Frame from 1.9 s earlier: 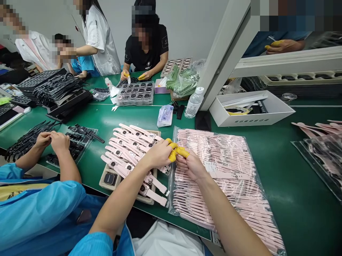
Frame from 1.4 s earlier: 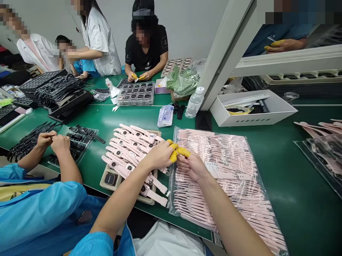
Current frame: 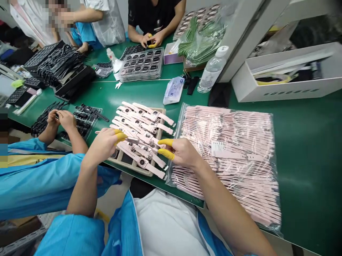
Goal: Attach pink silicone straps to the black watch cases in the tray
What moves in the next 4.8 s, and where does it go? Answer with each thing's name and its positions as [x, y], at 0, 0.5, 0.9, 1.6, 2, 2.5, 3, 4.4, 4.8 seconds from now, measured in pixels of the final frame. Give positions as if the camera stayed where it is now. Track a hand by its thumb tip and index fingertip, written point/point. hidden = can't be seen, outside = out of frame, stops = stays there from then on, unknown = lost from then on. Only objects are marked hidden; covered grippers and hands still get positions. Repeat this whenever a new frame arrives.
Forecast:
smartwatch with pink strap: [133, 141] [124, 155] [125, 155] [116, 141] stops
black watch case: hidden hidden hidden [113, 155] [113, 160] [133, 176] [136, 134] [171, 118] [173, 121]
pink strap with buckle: [258, 158] [258, 158] [258, 158] hidden hidden hidden [195, 129] [179, 125] [176, 126]
pink strap with holes: [233, 154] [233, 154] [233, 154] hidden hidden [218, 151] [195, 143] hidden hidden
left hand: [118, 139]/[127, 138] [113, 152]/[119, 155] [117, 148]/[119, 148] [114, 155]/[114, 155] [116, 163]/[121, 163] [134, 182]/[139, 180] [140, 138]/[139, 134] [167, 121]/[179, 114] [164, 124]/[179, 116]
right hand: [160, 148]/[158, 144] [165, 140]/[163, 139] [164, 140]/[162, 139] [206, 141]/[212, 131] [217, 156]/[220, 152] [217, 153]/[220, 147] [195, 125]/[199, 121] [178, 120]/[179, 124] [176, 122]/[176, 125]

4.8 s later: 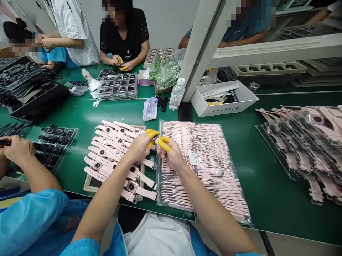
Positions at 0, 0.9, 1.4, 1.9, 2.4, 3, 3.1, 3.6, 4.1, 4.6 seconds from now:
black watch case: [155, 139] [156, 139] [153, 141] [143, 134] [139, 130] [155, 142] stops
pink strap with buckle: [160, 145] [160, 145] [158, 148] [151, 145] [149, 151] [149, 160] [150, 160] [152, 162] stops
pink strap with holes: hidden hidden hidden hidden [158, 143] [154, 148] stops
left hand: [148, 143]/[160, 134] [155, 142]/[162, 134] [154, 144]/[158, 138] [150, 132]/[148, 130] [143, 130]/[143, 126] [152, 145]/[161, 136] [152, 144]/[160, 136] [157, 146]/[162, 138] [154, 149]/[160, 141] [155, 147]/[162, 140]
right hand: [159, 141]/[158, 143] [160, 138]/[161, 144] [157, 140]/[160, 147] [155, 141]/[154, 150] [156, 142]/[158, 145] [155, 145]/[157, 149] [155, 144]/[158, 149] [157, 142]/[162, 150] stops

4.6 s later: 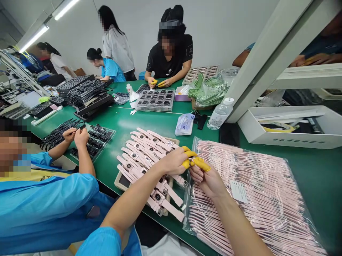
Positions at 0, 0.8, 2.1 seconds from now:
black watch case: [190, 159] [184, 144] [125, 180]
pink strap with holes: [193, 164] [194, 153] hidden
left hand: [189, 162]/[199, 157] [182, 146]/[189, 137] [118, 174]/[119, 177]
right hand: [194, 158]/[197, 167] [194, 157]/[190, 160] [181, 171]/[177, 170]

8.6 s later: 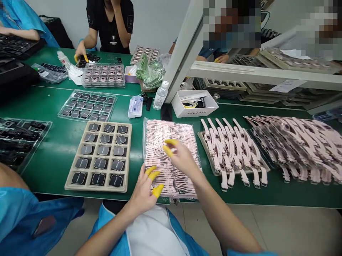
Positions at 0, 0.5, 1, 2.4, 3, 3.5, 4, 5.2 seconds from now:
clear bag of pink straps: [171, 158] [168, 157] [170, 159] [174, 161] [174, 164] [175, 166] [175, 167] [182, 155]
left hand: [160, 185]/[160, 172] [146, 176]/[141, 161] [148, 158]/[144, 153] [150, 149]/[147, 154] [145, 148]/[145, 148] [150, 147]/[147, 148] [151, 148]/[148, 149] [167, 179]/[163, 166]

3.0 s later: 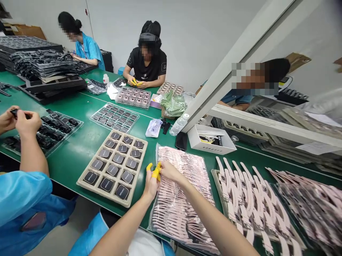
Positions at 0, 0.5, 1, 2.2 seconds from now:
clear bag of pink straps: [183, 196] [184, 198] [184, 199] [195, 188]
left hand: [157, 168]/[156, 168] [161, 168]/[158, 168] [162, 170]/[159, 170] [174, 209]/[172, 192]
right hand: [160, 172]/[160, 172] [158, 175]/[163, 174] [161, 168]/[167, 171] [225, 158]/[229, 164]

